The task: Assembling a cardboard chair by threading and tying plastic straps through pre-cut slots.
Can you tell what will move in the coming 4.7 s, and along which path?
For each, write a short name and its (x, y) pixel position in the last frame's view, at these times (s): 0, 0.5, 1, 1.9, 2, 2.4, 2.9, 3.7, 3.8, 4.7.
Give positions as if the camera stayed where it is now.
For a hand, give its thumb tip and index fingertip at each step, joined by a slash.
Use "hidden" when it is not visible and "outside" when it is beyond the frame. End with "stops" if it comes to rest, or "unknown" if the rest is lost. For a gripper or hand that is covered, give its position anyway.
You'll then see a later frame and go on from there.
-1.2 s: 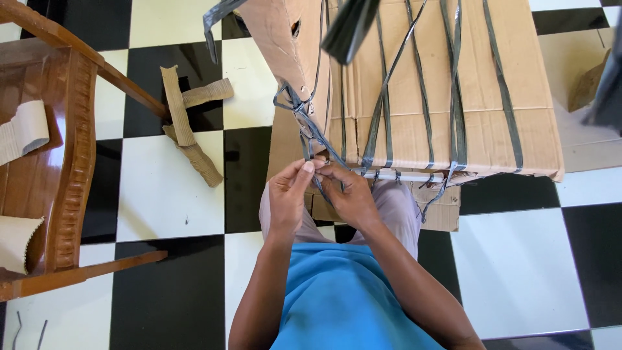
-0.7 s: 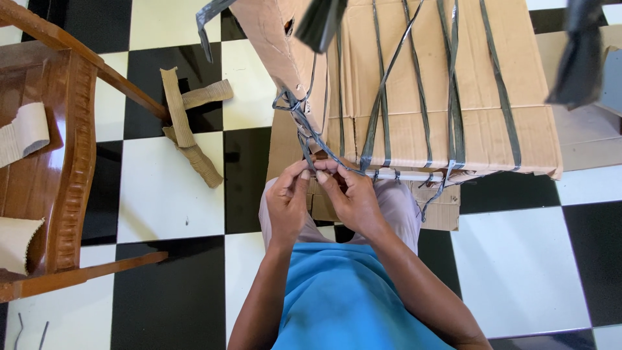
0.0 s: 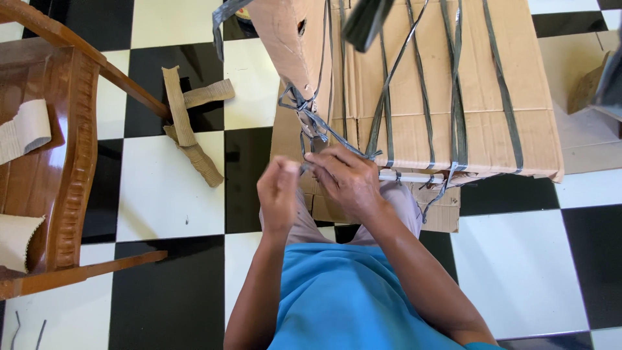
knotted gray plastic strap: (306, 157) (307, 140) (303, 145) (307, 147) (308, 146) (311, 149) (316, 147) (315, 150) (315, 154) (323, 163)
left hand: (292, 165)/(302, 173) (304, 155)/(305, 150) (302, 159)/(296, 144) (276, 126)/(276, 125) (278, 125)/(278, 123) (280, 123)/(280, 124) (319, 141)/(299, 134) (318, 161)/(308, 162) (323, 169)/(313, 171) (319, 198)/(318, 185)
right hand: (313, 160)/(307, 153) (315, 153)/(316, 150) (314, 163)/(307, 159) (321, 172)/(314, 163) (323, 173)/(314, 167) (323, 180)/(317, 170) (327, 180)/(320, 167) (358, 176)/(354, 168) (356, 180)/(380, 169) (367, 156)/(361, 142)

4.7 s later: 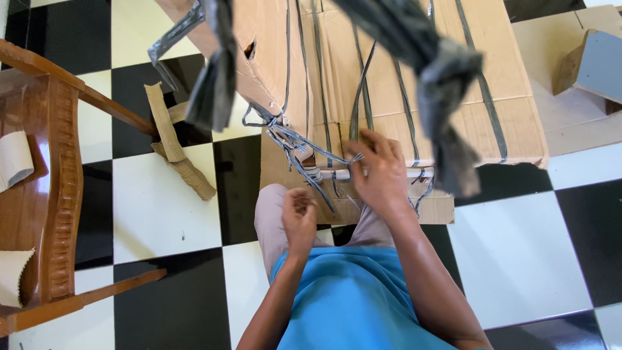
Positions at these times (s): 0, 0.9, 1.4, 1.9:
long dark gray plastic strap: (358, 99) (384, 118) (362, 138) (352, 119)
left hand: (313, 205)/(309, 193) (359, 197)/(365, 184) (365, 247)/(353, 258) (340, 199)/(333, 215)
right hand: (354, 159)/(346, 145) (376, 159)/(379, 142) (357, 191)/(347, 205) (358, 192)/(329, 170)

